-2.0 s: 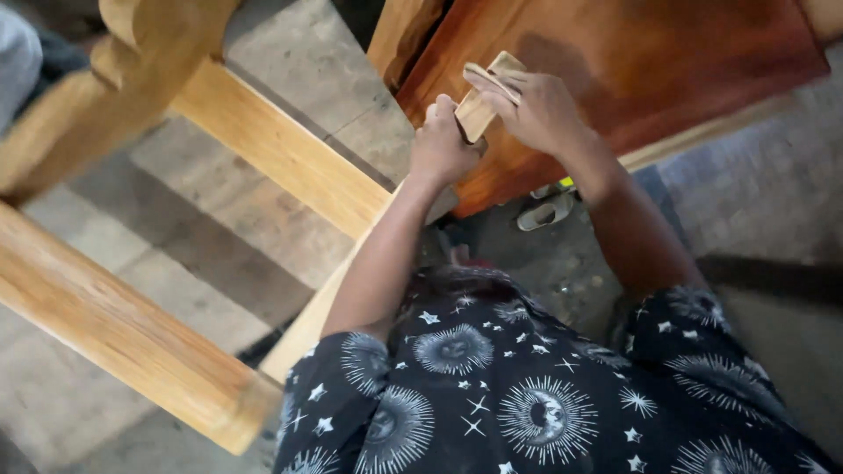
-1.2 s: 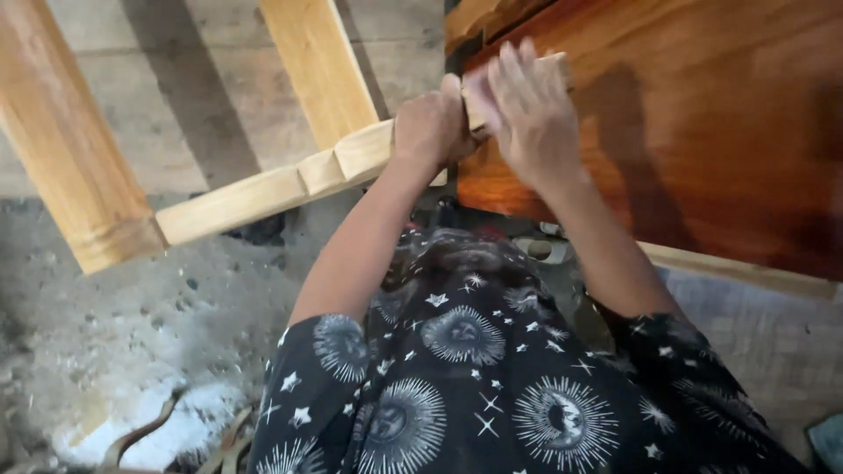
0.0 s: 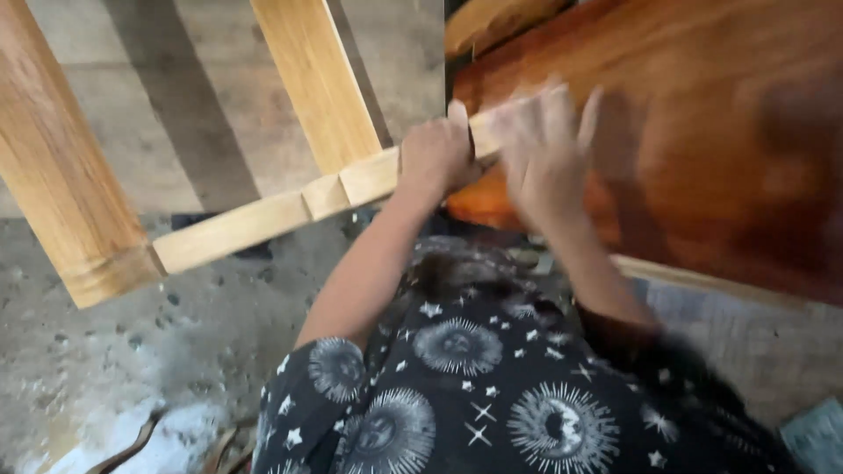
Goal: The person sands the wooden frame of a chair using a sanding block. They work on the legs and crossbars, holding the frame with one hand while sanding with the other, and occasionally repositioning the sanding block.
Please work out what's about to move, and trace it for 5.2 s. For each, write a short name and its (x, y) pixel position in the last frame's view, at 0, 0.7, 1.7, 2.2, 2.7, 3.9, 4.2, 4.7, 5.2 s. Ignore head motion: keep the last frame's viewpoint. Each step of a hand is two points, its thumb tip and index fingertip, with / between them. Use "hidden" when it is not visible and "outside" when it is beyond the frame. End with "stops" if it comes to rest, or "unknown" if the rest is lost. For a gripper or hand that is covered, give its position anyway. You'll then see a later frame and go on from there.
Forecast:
light wooden chair frame: (332, 112) (322, 112) (327, 119) (322, 117) (313, 122) (317, 129) (317, 124) stops
folded reddish sandpaper: (516, 121) (503, 121) (486, 132) (442, 163) (468, 155) (467, 147) (469, 149) (466, 139) (449, 142)
left hand: (485, 143)/(455, 128) (436, 167)/(404, 153) (361, 136)/(368, 120) (359, 164)/(382, 153) (371, 164)/(380, 152) (412, 184)/(384, 146) (412, 184)/(384, 147) (418, 184)/(390, 146) (409, 191)/(384, 135)
right hand: (505, 129)/(489, 113) (508, 126)/(515, 91) (486, 155)/(471, 137) (468, 167)/(436, 173) (494, 171)/(459, 168) (470, 188)/(461, 144) (480, 174)/(451, 120) (468, 173)/(451, 119) (471, 172)/(455, 118)

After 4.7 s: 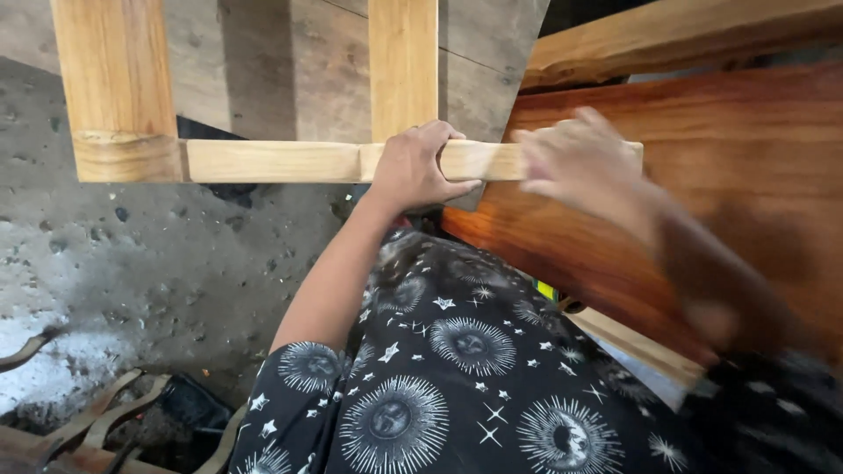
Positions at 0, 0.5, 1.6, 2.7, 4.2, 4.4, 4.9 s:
light wooden chair frame: (403, 92) (402, 88) (402, 94) (406, 74) (401, 76) (398, 67) (397, 70)
folded reddish sandpaper: (532, 161) (510, 158) (510, 153) hidden (430, 158) (416, 155) (444, 155)
left hand: (474, 186)/(460, 141) (460, 190)/(457, 129) (444, 183)/(436, 126) (390, 154)/(386, 159) (434, 182)/(423, 125) (409, 182)/(412, 134) (445, 176)/(455, 139)
right hand: (523, 193)/(524, 138) (521, 193)/(523, 138) (511, 194)/(522, 156) (440, 194)/(421, 130) (452, 98)/(466, 40) (565, 85)/(557, 80) (606, 117)/(590, 139)

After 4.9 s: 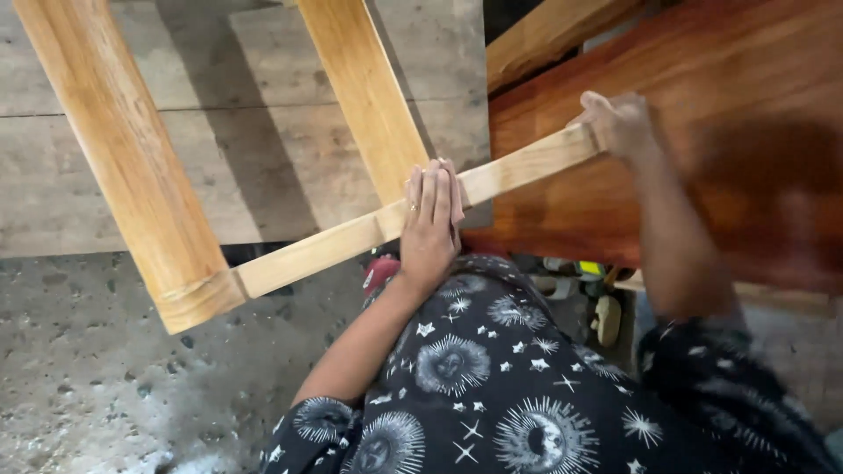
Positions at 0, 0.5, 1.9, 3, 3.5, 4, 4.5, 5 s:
light wooden chair frame: (379, 132) (367, 128) (360, 120) (365, 106) stops
folded reddish sandpaper: (450, 192) (551, 141) (583, 150) (597, 138) (576, 151) (553, 148) (610, 146) (616, 230)
left hand: (458, 209)/(454, 175) (571, 161)/(568, 122) (604, 174)/(605, 153) (608, 125)/(606, 136) (568, 140)/(550, 150) (534, 127)/(549, 125) (564, 158)/(565, 141) (608, 225)/(616, 153)
right hand: (578, 98)/(572, 122) (587, 89)/(567, 99) (651, 66)/(589, 77) (599, 130)/(596, 124) (612, 116)/(613, 155) (520, 201)/(580, 125) (582, 181)/(651, 150) (598, 233)/(608, 212)

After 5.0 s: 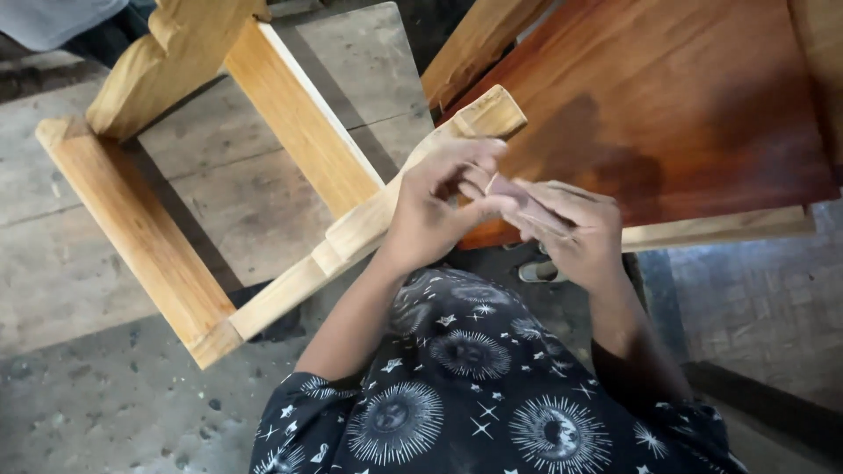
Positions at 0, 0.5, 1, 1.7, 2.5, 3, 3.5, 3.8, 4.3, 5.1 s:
folded reddish sandpaper: (524, 204) (527, 203) (474, 209) (464, 131) (441, 108) (457, 130) (455, 129) (419, 170) (419, 120) (442, 143)
left hand: (510, 201)/(496, 139) (509, 220)/(497, 192) (463, 200)/(462, 190) (469, 176)/(464, 118) (470, 172)/(460, 117) (468, 186)/(460, 126) (469, 181)/(460, 122) (465, 184)/(459, 121) (467, 193)/(458, 140) (464, 188)/(455, 123)
right hand: (517, 210)/(519, 190) (520, 208)/(516, 197) (470, 225)/(478, 214) (450, 130)/(454, 130) (430, 103)/(447, 106) (438, 113)/(448, 108) (447, 125)/(446, 117) (416, 168)/(434, 190) (420, 133)/(418, 113) (450, 144)/(434, 125)

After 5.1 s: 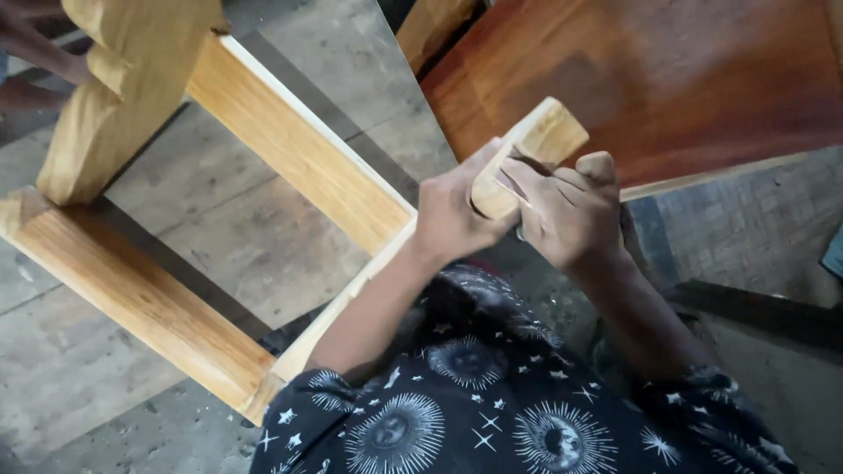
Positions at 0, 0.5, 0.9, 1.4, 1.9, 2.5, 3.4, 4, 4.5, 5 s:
light wooden chair frame: (310, 158) (311, 161) (312, 171) (302, 171) (299, 172) (298, 180) (306, 186) (309, 183) (305, 176) (311, 170)
folded reddish sandpaper: (518, 187) (523, 178) (502, 175) (540, 183) (506, 141) (541, 151) (578, 105) (512, 222) (527, 193) (512, 183)
left hand: (519, 211)/(501, 143) (521, 206)/(504, 144) (523, 207)/(504, 144) (523, 208)/(503, 143) (523, 209)/(504, 143) (525, 210)/(507, 144) (519, 199)/(500, 132) (521, 211)/(504, 151) (523, 214)/(495, 168) (512, 215)/(496, 148)
right hand: (527, 187)/(505, 167) (528, 197)/(514, 175) (517, 183)/(494, 163) (534, 180)/(526, 161) (505, 145)/(498, 129) (546, 171)/(550, 150) (573, 96)/(558, 118) (520, 225)/(503, 200) (516, 203)/(503, 177) (520, 190)/(506, 174)

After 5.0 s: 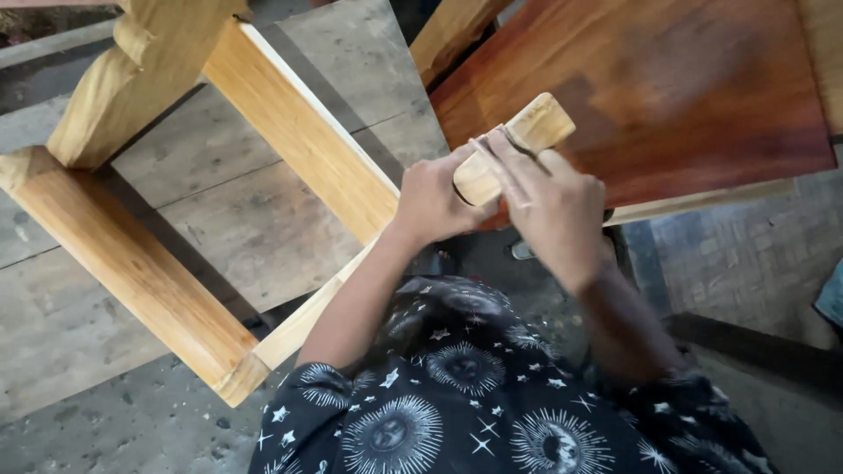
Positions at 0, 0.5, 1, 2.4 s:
folded reddish sandpaper: (501, 166) (506, 164) (517, 205) (546, 194)
right hand: (508, 173)/(495, 156) (496, 180)/(491, 158) (514, 198)/(504, 178) (510, 159)/(502, 148)

